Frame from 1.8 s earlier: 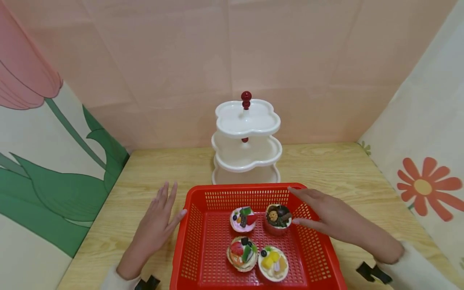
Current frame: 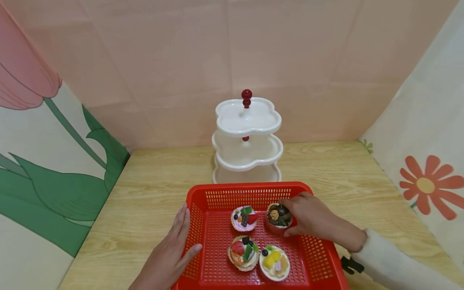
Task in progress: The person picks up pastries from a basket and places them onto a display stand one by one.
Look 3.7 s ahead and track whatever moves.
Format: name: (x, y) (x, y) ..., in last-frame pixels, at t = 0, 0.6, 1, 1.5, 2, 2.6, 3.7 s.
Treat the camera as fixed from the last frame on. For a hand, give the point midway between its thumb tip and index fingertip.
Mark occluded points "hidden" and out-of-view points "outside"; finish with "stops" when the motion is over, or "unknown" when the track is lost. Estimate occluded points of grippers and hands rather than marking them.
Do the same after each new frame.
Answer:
chocolate-topped dessert cup: (278, 217) (278, 217) (278, 213) (281, 204) (285, 185) (285, 154) (277, 108)
right hand: (291, 220) (289, 218) (287, 213) (289, 204) (294, 184) (293, 154) (286, 108)

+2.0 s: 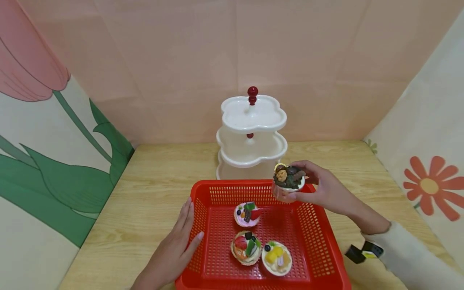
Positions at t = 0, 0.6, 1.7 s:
chocolate-topped dessert cup: (289, 182) (289, 151) (282, 106)
right hand: (297, 181) (298, 152) (291, 106)

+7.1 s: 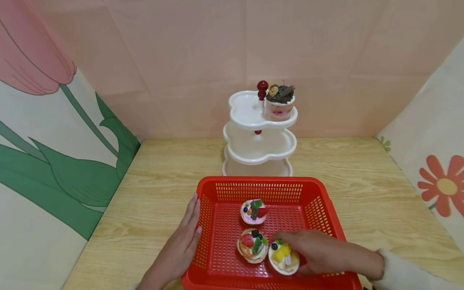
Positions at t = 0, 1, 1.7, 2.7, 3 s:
cream dessert cup with yellow mango: (284, 257) (283, 246) (284, 184) (261, 134) (253, 123)
right hand: (290, 259) (290, 247) (293, 185) (270, 137) (262, 122)

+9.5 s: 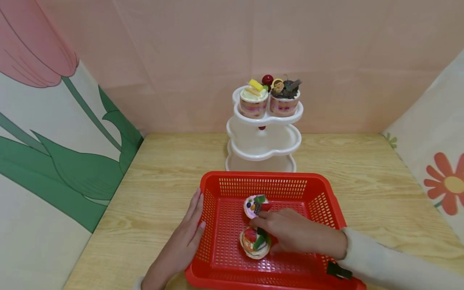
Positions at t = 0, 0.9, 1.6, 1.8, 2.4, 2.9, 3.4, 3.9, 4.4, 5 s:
cream cupcake with strawberry and green leaves: (255, 242) (255, 242) (254, 243) (253, 243) (253, 243) (252, 242) (253, 238) (258, 213) (263, 176) (267, 144)
right hand: (266, 243) (264, 243) (262, 246) (262, 246) (260, 244) (262, 245) (261, 240) (266, 217) (273, 178) (275, 149)

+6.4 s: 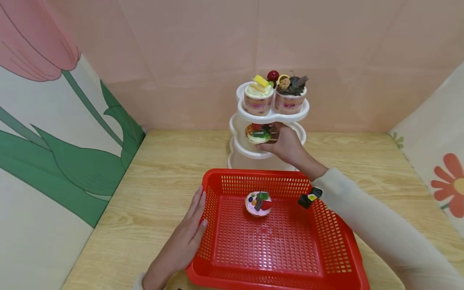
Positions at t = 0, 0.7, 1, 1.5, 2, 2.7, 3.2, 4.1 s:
right hand: (269, 136) (283, 150) (287, 163) (289, 178) (282, 196) (272, 204) (269, 205) (266, 207)

